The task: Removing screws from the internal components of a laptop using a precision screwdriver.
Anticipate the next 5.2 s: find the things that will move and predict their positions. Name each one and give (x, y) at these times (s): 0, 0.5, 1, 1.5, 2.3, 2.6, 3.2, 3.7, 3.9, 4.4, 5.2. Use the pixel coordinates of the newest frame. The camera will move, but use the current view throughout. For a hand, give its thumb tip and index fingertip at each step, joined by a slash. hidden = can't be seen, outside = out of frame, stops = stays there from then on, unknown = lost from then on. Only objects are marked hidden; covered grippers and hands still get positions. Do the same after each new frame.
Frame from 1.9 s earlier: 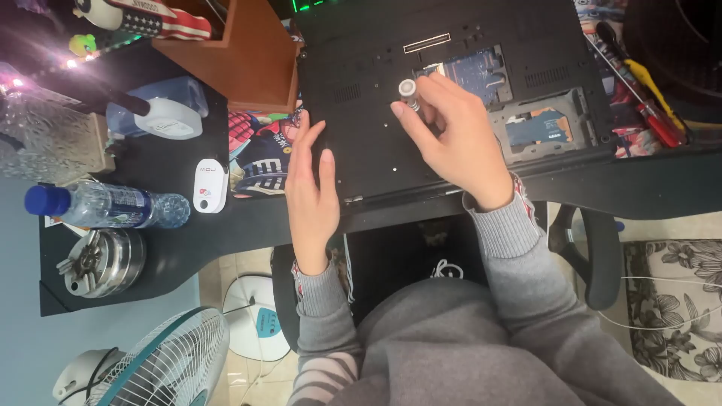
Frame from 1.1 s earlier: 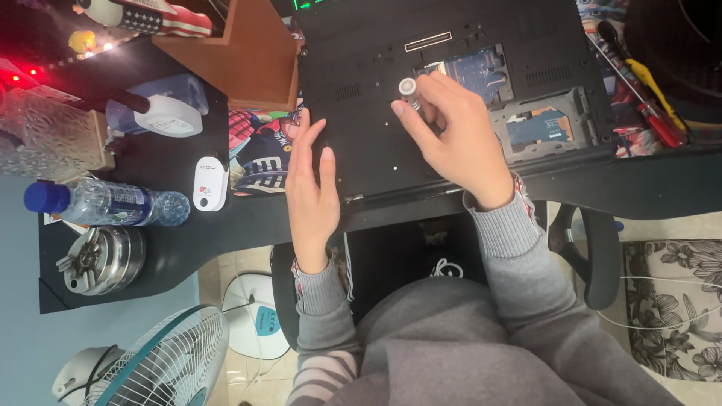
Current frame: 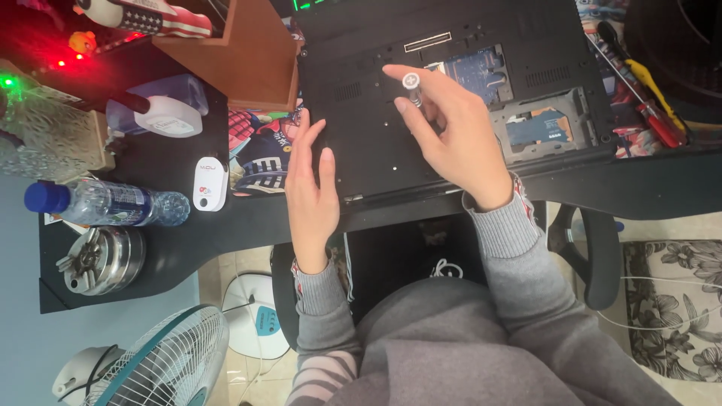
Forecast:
silver precision screwdriver: (414, 91) (436, 81) (387, 37) (385, 54) (373, 61) (373, 69) stops
left hand: (324, 150)/(325, 121) (325, 149)/(325, 121) (322, 150)/(325, 122) (323, 146)/(324, 116) (328, 143)/(325, 116) (345, 94)/(352, 61) (328, 26)/(342, 17) (327, 39)/(328, 19) (329, 39)/(328, 21) (327, 39)/(336, 25) (331, 41)/(336, 26)
right hand: (402, 101)/(387, 73) (414, 85)/(408, 98) (358, 54)/(371, 76) (365, 64)/(377, 84) (363, 100)/(378, 90) (364, 107)/(382, 100) stops

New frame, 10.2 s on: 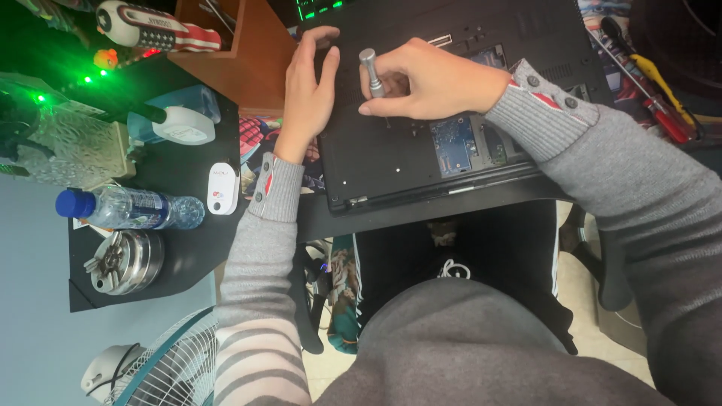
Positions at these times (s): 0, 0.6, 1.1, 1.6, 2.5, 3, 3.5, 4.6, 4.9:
silver precision screwdriver: (372, 74) (371, 75) (380, 43) (377, 56) stops
right hand: (363, 112)/(380, 107) (363, 114)/(380, 108) (360, 69)/(382, 77) (362, 84)/(385, 84) (362, 88)/(383, 85) (362, 87)/(380, 85) (361, 87)/(386, 86) (360, 90)/(378, 87) (361, 91)/(380, 88)

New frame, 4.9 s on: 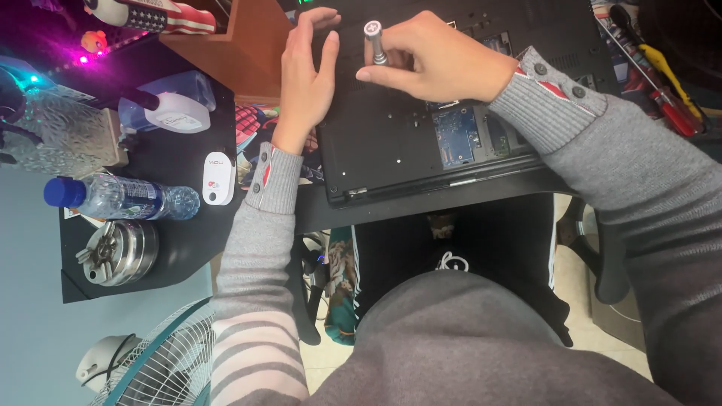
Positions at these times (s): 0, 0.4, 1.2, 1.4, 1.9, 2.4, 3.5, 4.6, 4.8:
left hand: (334, 35)/(338, 19) (334, 35)/(338, 19) (334, 35)/(339, 20) (334, 35)/(338, 18) (334, 36)/(338, 18) (334, 35)/(337, 17) (332, 33)/(338, 21) (292, 27)/(324, 35) (300, 18)/(318, 28)
right hand: (362, 79)/(382, 76) (363, 75)/(385, 75) (363, 77)/(390, 74) (362, 76)/(383, 75) (364, 75)/(385, 74) (362, 77)/(379, 75) (363, 57)/(397, 69) (360, 72)/(403, 73) (363, 67)/(409, 68)

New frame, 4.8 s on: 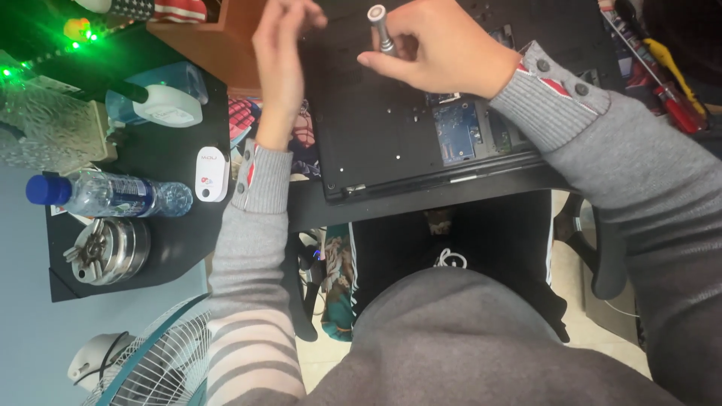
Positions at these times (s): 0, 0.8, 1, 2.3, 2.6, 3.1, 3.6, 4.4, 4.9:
brown wooden tool holder: (219, 38) (219, 38) (219, 38) (219, 38) (219, 38) (219, 38) (219, 38) (219, 38) (246, 43)
left hand: (297, 6)/(316, 17) (295, 13)/(331, 10) (294, 12)/(330, 8) (294, 13)/(331, 11) (294, 12)/(332, 11) (294, 13)/(331, 11) (268, 38)/(280, 19) (224, 39)/(133, 1) (247, 41)/(188, 21)

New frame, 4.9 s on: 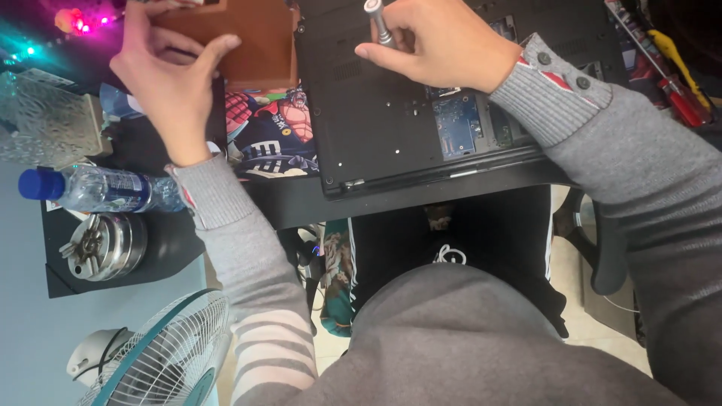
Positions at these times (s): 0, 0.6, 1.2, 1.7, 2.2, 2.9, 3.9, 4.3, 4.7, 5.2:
silver precision screwdriver: (379, 23) (378, 24) (379, 23) (379, 24) (383, 19) (389, 12) (380, 18) (381, 24) (384, 18) (384, 18)
left hand: (242, 32)/(180, 11) (243, 14)/outside (247, 24)/outside (320, 39)/(322, 38) (328, 47)/(333, 51) (327, 46)/(332, 48) (354, 57)/(371, 8) (293, 31)/(322, 70) (326, 33)/(317, 70) (324, 34)/(317, 72)
right hand: (363, 52)/(413, 51) (363, 52)/(415, 51) (362, 53)/(415, 52) (360, 54)/(412, 53) (362, 44)/(409, 48) (364, 27)/(380, 26) (358, 45)/(388, 52) (356, 52)/(373, 51) (358, 46)/(373, 46) (360, 47)/(374, 47)

